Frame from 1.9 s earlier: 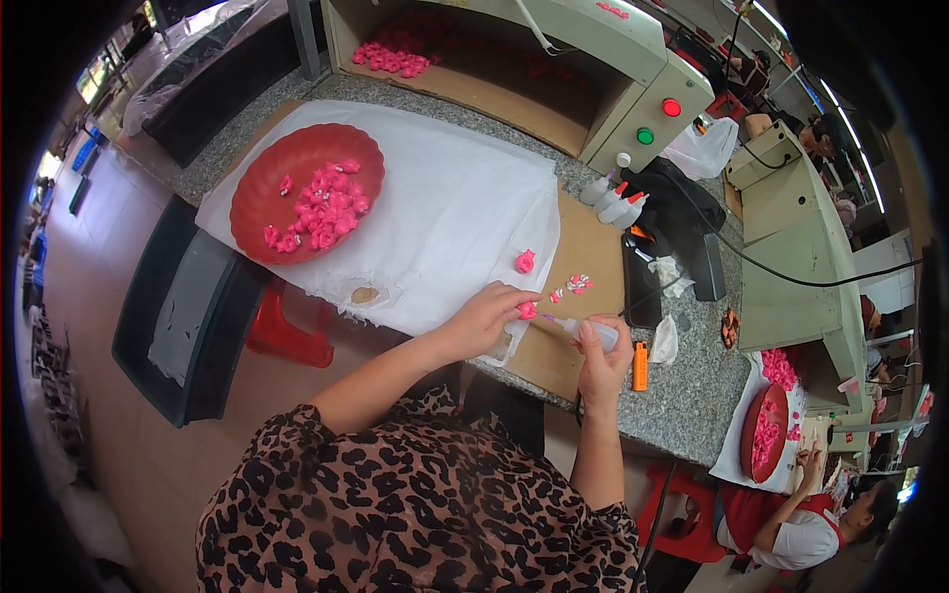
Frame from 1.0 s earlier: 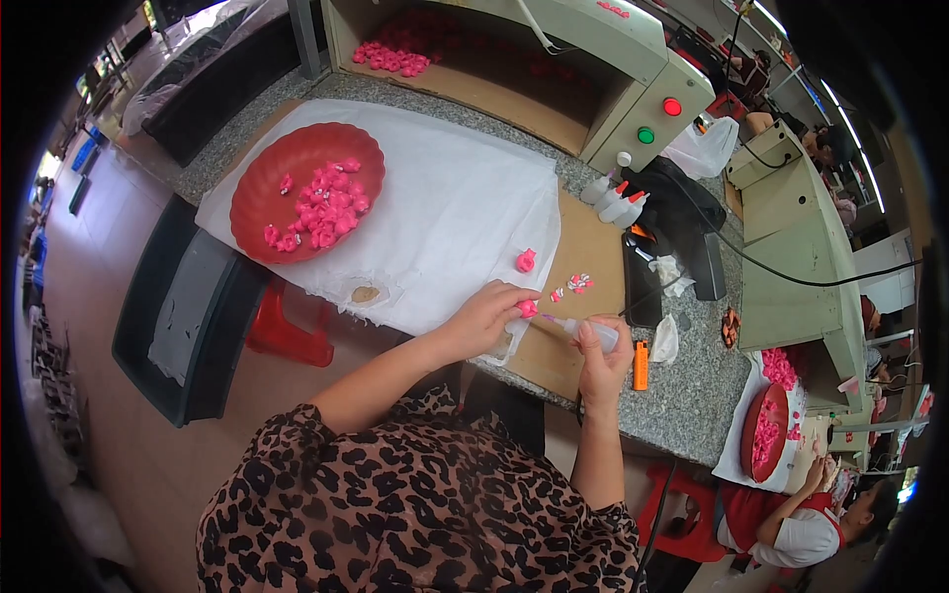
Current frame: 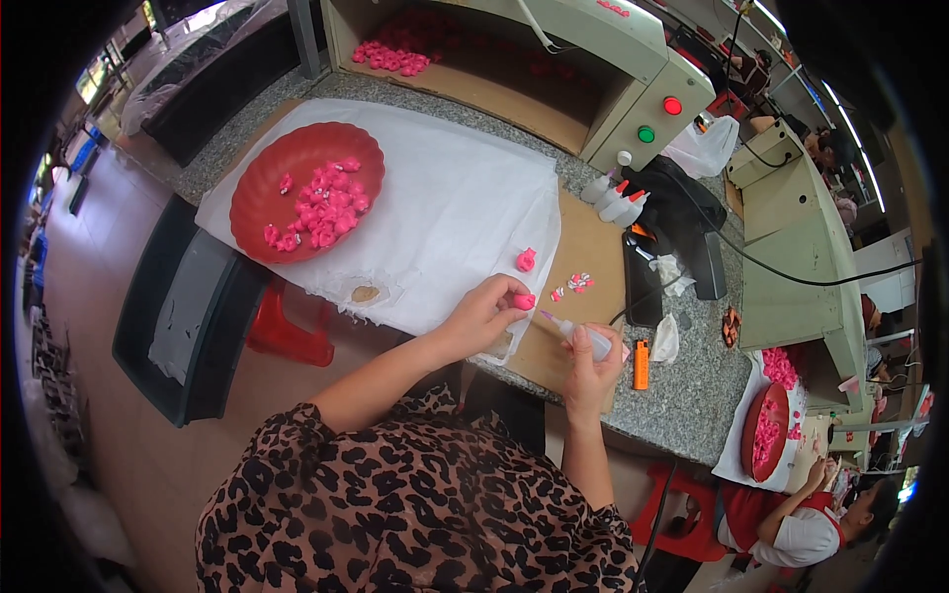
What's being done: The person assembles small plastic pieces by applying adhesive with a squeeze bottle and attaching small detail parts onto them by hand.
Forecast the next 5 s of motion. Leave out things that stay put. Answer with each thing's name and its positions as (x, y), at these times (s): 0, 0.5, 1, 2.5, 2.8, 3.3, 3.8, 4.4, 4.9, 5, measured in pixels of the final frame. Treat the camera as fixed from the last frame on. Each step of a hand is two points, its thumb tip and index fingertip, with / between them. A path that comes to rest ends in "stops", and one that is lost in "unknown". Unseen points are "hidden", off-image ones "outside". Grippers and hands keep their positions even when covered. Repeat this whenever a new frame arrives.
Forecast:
translucent glue squeeze bottle: (587, 339) (578, 344) (595, 331) (566, 322) (552, 327) (558, 334) (555, 340) stops
small pink and white detail part: (559, 292) (559, 292) (559, 292) (528, 310) (525, 307) hidden hidden hidden hidden hidden
left hand: (524, 316)/(526, 299) (521, 317)/(519, 303) (524, 320)/(514, 304) (525, 314)/(532, 301) (522, 312)/(527, 299) (528, 313)/(539, 298) (539, 327)/(551, 328) (533, 320)/(542, 325) stops
right hand: (581, 333)/(588, 331) (573, 338)/(581, 336) (602, 333)/(603, 316) (540, 317)/(537, 317) (535, 324)/(531, 325) (548, 316)/(539, 318) (548, 321)/(537, 323) stops

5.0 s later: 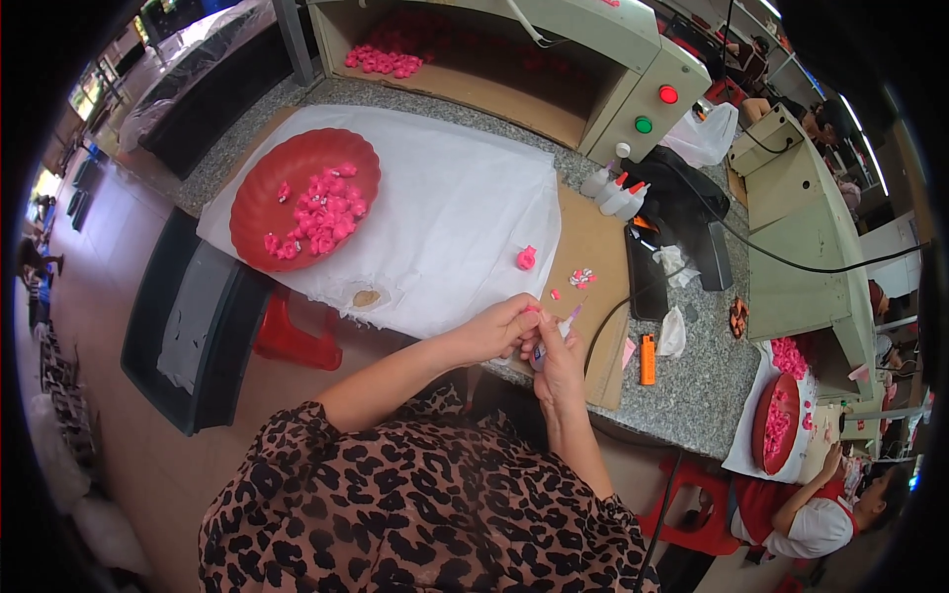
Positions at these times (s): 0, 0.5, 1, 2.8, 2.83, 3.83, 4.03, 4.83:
translucent glue squeeze bottle: (553, 339) (554, 345) (574, 341) (586, 344) (586, 344) (590, 341) (594, 339) (597, 329)
pink plastic toy piece: (532, 311) (529, 308) (367, 206) hidden hidden hidden hidden hidden
pink plastic toy piece: (526, 258) (526, 258) (526, 258) (525, 300) (525, 300) (525, 300) (525, 300) hidden
left hand: (541, 318)/(544, 328) (525, 311)/(538, 317) (376, 217)/(364, 205) (524, 312)/(531, 299) stops
right hand: (549, 314)/(537, 326) (558, 313)/(545, 325) (590, 325)/(578, 323) (579, 341)/(588, 337) (579, 341)/(588, 336) (584, 337)/(591, 334) (591, 333)/(593, 330) (592, 325)/(596, 320)

